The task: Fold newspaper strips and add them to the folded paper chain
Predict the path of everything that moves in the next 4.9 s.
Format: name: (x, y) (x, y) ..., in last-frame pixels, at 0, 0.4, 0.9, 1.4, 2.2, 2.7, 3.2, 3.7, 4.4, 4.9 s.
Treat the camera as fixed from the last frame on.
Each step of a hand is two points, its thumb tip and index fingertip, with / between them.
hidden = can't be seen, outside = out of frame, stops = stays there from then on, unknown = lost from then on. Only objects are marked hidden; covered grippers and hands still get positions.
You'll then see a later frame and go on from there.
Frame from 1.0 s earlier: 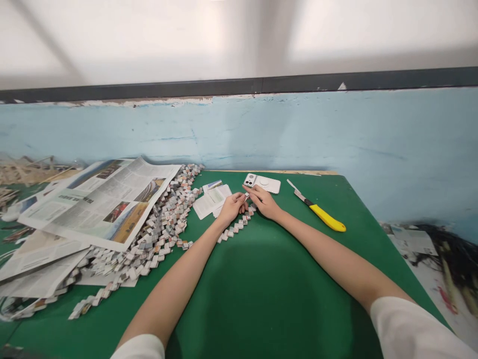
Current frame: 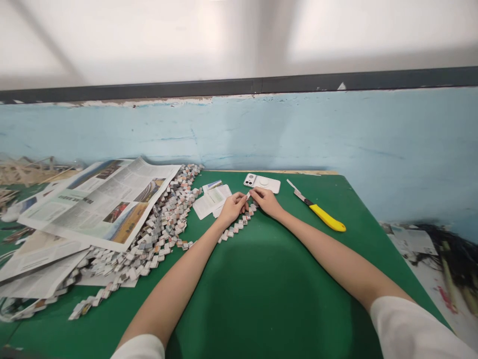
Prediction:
right hand: (249, 192)/(252, 199) (250, 191)/(255, 201) (248, 194)/(253, 202) (250, 192)/(255, 201) (248, 194)/(254, 201) (248, 194)/(252, 201) (248, 193)/(254, 200) (248, 197)/(245, 189) (248, 197)/(243, 195) (247, 196)/(246, 194)

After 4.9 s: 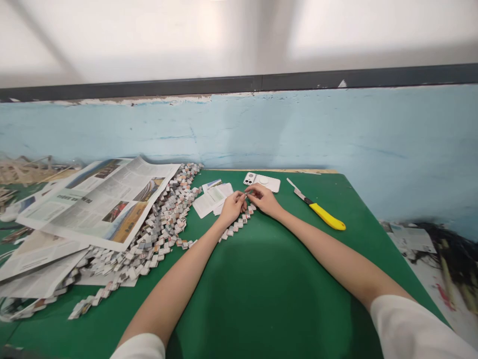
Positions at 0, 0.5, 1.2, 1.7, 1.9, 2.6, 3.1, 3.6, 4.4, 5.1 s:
right hand: (247, 195)/(245, 193) (247, 194)/(246, 194) (248, 194)/(248, 190) (249, 190)/(250, 196) (249, 191)/(251, 197) (250, 195)/(248, 200) (248, 197)/(244, 201) (249, 195)/(243, 194) (246, 197)/(246, 200) (245, 199)/(248, 203)

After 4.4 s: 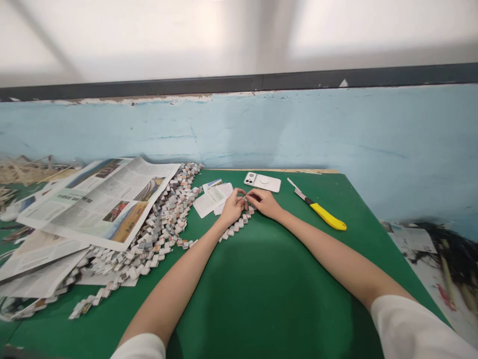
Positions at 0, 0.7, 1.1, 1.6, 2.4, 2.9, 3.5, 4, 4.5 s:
left hand: (247, 199)/(246, 196) (246, 194)/(244, 197) (247, 195)/(244, 199) (246, 198)/(243, 201) (246, 199)/(244, 203) (245, 191)/(247, 196) (245, 191)/(246, 196) (249, 194)/(251, 187) (251, 197)/(250, 193)
right hand: (246, 197)/(246, 199) (246, 198)/(249, 202) (246, 199)/(248, 206) (245, 201)/(250, 208) (244, 202)/(253, 211) (255, 188)/(259, 199) (256, 184)/(256, 194) (259, 184)/(257, 193) (258, 185)/(253, 190)

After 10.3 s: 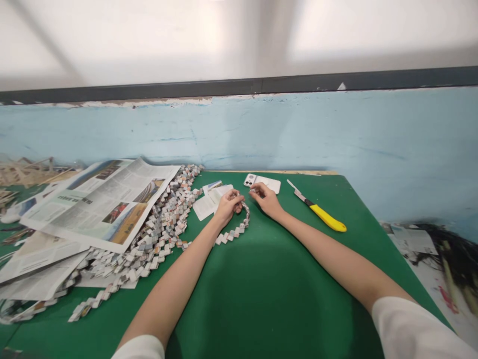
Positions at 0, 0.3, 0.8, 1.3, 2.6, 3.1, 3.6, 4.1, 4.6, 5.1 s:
right hand: (251, 193)/(251, 190) (250, 193)/(254, 192) (248, 197)/(251, 199) (248, 203)/(244, 204) (248, 202)/(245, 204) (248, 201)/(244, 202) stops

